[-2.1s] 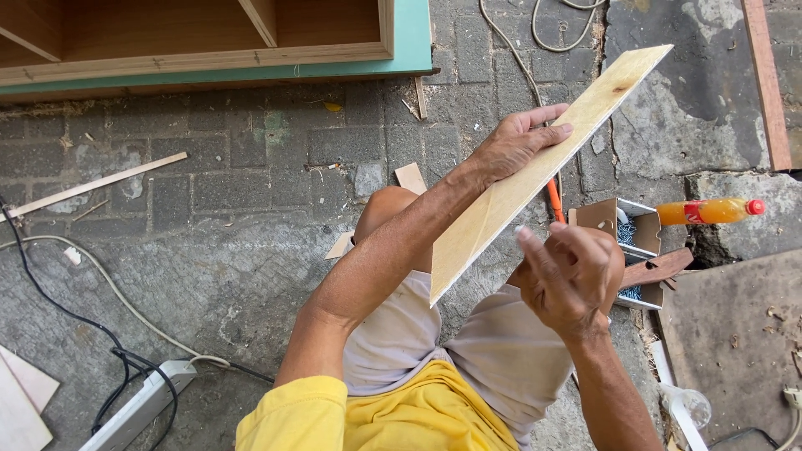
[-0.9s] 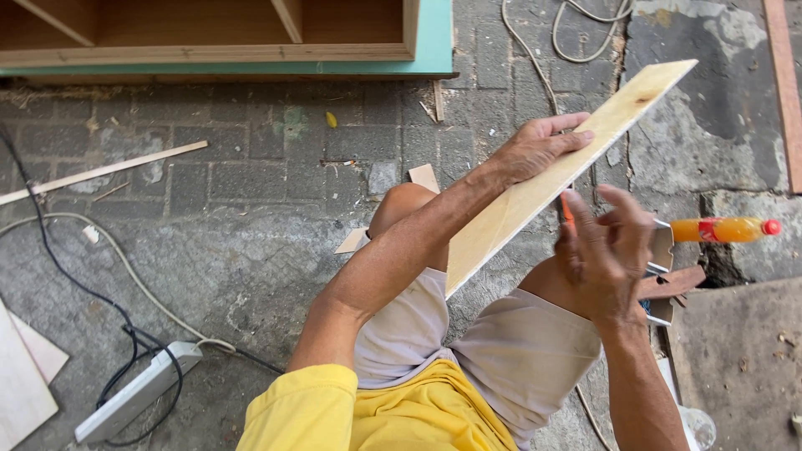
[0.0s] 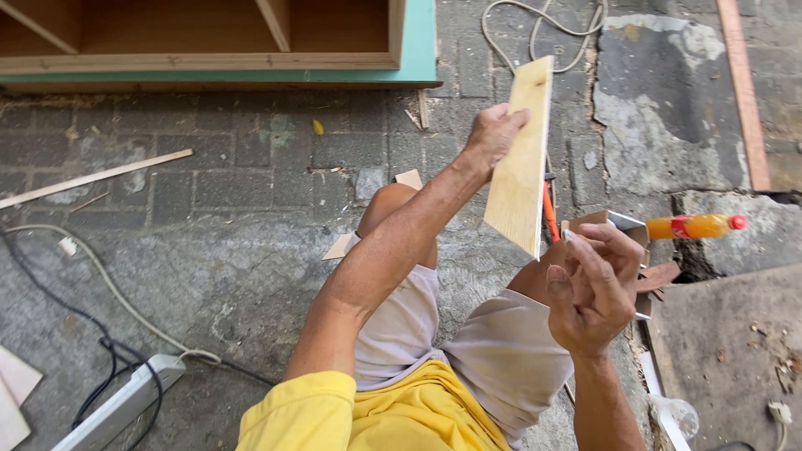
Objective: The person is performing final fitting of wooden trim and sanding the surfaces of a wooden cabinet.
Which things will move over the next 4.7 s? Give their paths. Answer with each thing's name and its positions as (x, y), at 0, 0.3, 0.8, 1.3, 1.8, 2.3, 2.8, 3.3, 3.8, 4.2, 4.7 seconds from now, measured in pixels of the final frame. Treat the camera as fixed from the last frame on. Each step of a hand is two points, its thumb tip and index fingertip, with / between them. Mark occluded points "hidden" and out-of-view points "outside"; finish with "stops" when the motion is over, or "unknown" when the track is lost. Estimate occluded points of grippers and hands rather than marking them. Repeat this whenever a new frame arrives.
long wood-grain veneer trim strip with mitered end: (524, 157) (518, 154) (494, 155) (500, 95) (541, 142) (568, 170) (587, 200) (587, 196) stops
left hand: (529, 118)/(525, 112) (517, 115)/(508, 107) (537, 110)/(530, 99) (506, 60)/(515, 88) (539, 125)/(545, 125) (553, 136)/(544, 142) (557, 170)/(540, 171) (558, 166)/(545, 167) (559, 164)/(548, 164) (557, 161)/(543, 161) (554, 161)/(541, 160)
right hand: (552, 266)/(569, 231) (576, 284)/(597, 247) (705, 326)/(739, 306) (716, 414)/(724, 397) (665, 432)/(663, 419) (667, 432)/(672, 418) (685, 301)/(716, 283) (696, 276)/(716, 253) (689, 260)/(711, 239) (678, 253)/(694, 235) (673, 245)/(675, 225)

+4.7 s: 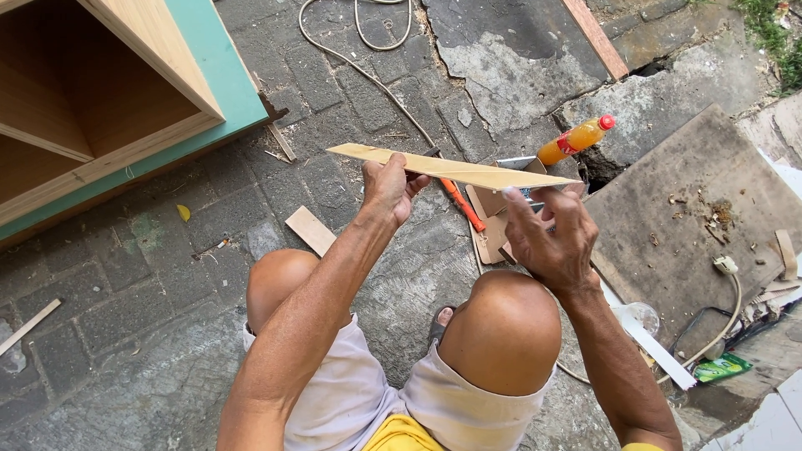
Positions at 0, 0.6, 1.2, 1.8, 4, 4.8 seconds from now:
long wood-grain veneer trim strip with mitered end: (451, 169) (447, 168) (443, 166) (383, 145) hidden hidden
left hand: (403, 157)/(397, 157) (401, 157)/(393, 158) (399, 156)/(390, 156) (353, 118)/(347, 116) unknown
right hand: (521, 208)/(507, 193) (524, 206)/(512, 189) (541, 204)/(540, 181) (593, 286)/(596, 265) outside unknown

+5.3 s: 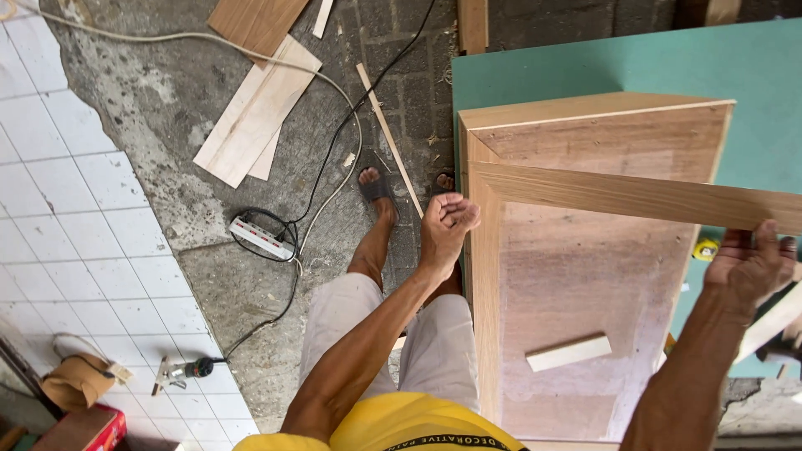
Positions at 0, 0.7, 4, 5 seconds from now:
long wood-grain veneer trim strip with mitered end: (639, 198) (607, 146) (585, 122) (607, 125)
left hand: (479, 213)/(466, 202) (487, 148)/(481, 147) (481, 140)/(471, 127) (488, 134)/(479, 123)
right hand: (763, 220)/(781, 223) (735, 154)/(733, 147) unknown

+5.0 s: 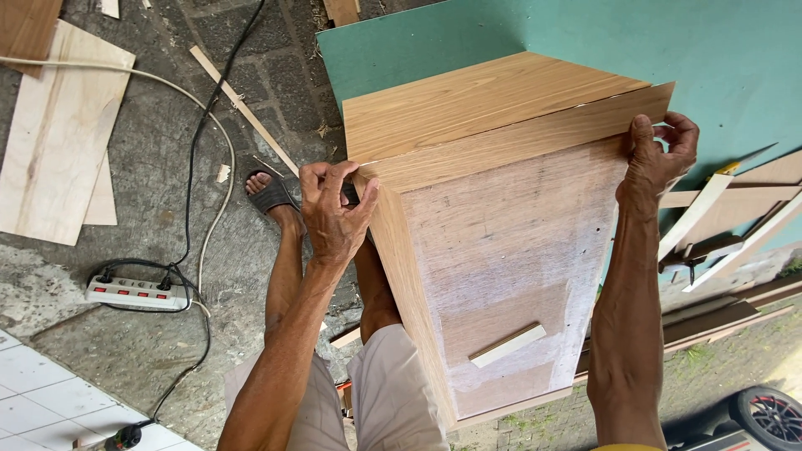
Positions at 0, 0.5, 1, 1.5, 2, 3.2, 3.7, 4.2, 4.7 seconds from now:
long wood-grain veneer trim strip with mitered end: (516, 139) (517, 140) (514, 141) (514, 144) (515, 145) (494, 151) (516, 141) stops
left hand: (373, 180)/(359, 166) (373, 179)/(357, 166) (363, 184)/(327, 149) (351, 181)/(330, 154) (350, 178)/(341, 156) (358, 174)/(354, 151) (358, 170)/(345, 145) (359, 168)/(349, 153) (368, 173)/(348, 154)
right hand: (638, 114)/(666, 117) (635, 114)/(661, 115) (637, 107)/(654, 123) (624, 107)/(635, 107) (621, 111)/(633, 115) unknown

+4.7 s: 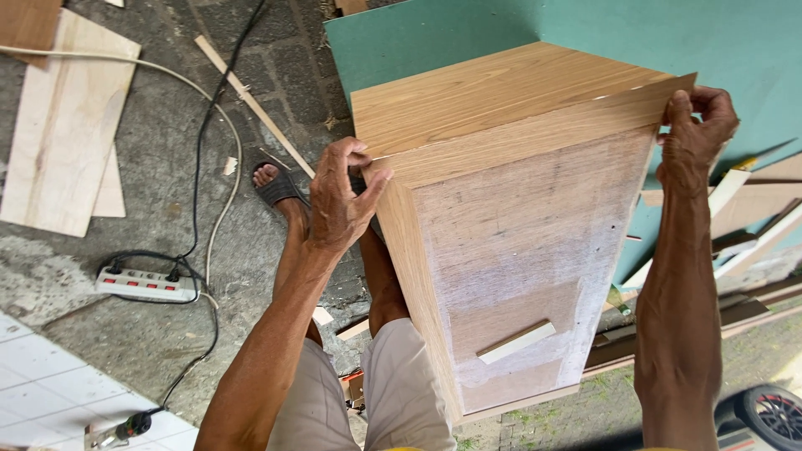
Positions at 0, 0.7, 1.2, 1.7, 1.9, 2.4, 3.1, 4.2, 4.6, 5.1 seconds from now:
long wood-grain veneer trim strip with mitered end: (536, 132) (542, 128) (544, 129) (536, 131) (535, 135) (535, 135) (554, 125) (546, 127) (547, 114) (544, 110)
left hand: (384, 169)/(364, 149) (385, 165)/(360, 144) (384, 165)/(363, 147) (380, 166)/(331, 137) (378, 169)/(328, 139) (366, 163)/(330, 136) (393, 188)/(383, 154) (504, 199)/(529, 152) (644, 151)/(649, 74) (656, 132)/(634, 79)
right hand: (680, 93)/(686, 94) (495, 163)/(510, 109) (498, 170)/(504, 85) (475, 158)/(485, 91) (431, 167)/(437, 104) (392, 166)/(411, 102) (445, 181)/(502, 143) (672, 104)/(746, 89) (684, 102)/(680, 106) (678, 96)/(675, 110)

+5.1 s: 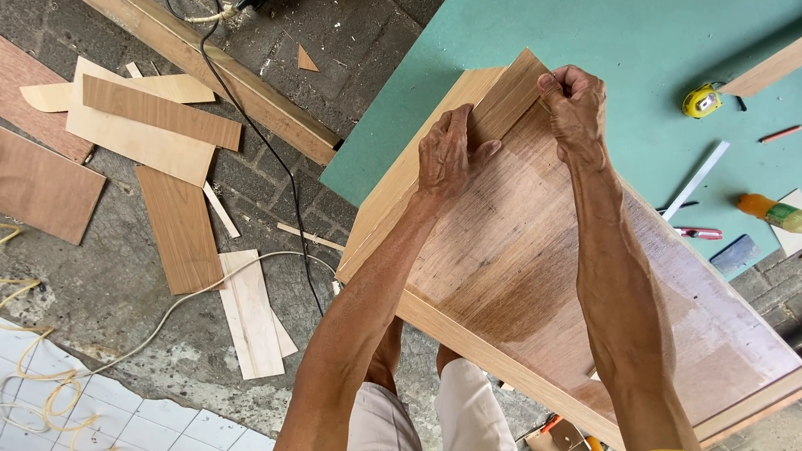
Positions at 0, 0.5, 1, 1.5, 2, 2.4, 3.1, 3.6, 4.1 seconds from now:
small pale rectangular wooden block: (595, 375) (595, 375) (595, 375) (595, 375) (595, 375) (643, 351) (578, 285) (570, 281) (565, 278)
left hand: (501, 141)/(470, 108) (502, 151)/(466, 106) (453, 266)/(431, 228) (438, 285)/(419, 240) (435, 324)/(418, 268) (436, 327)/(421, 274) (488, 111)/(465, 92) (484, 135)/(465, 98) (386, 237)/(380, 196)
right hand: (539, 76)/(543, 89) (518, 95)/(585, 53) (461, 169)/(502, 113) (440, 273)/(463, 242) (586, 365)/(634, 368) (587, 354)/(643, 354) (562, 303)/(588, 300) (553, 295)/(582, 291) (545, 293)/(574, 291)

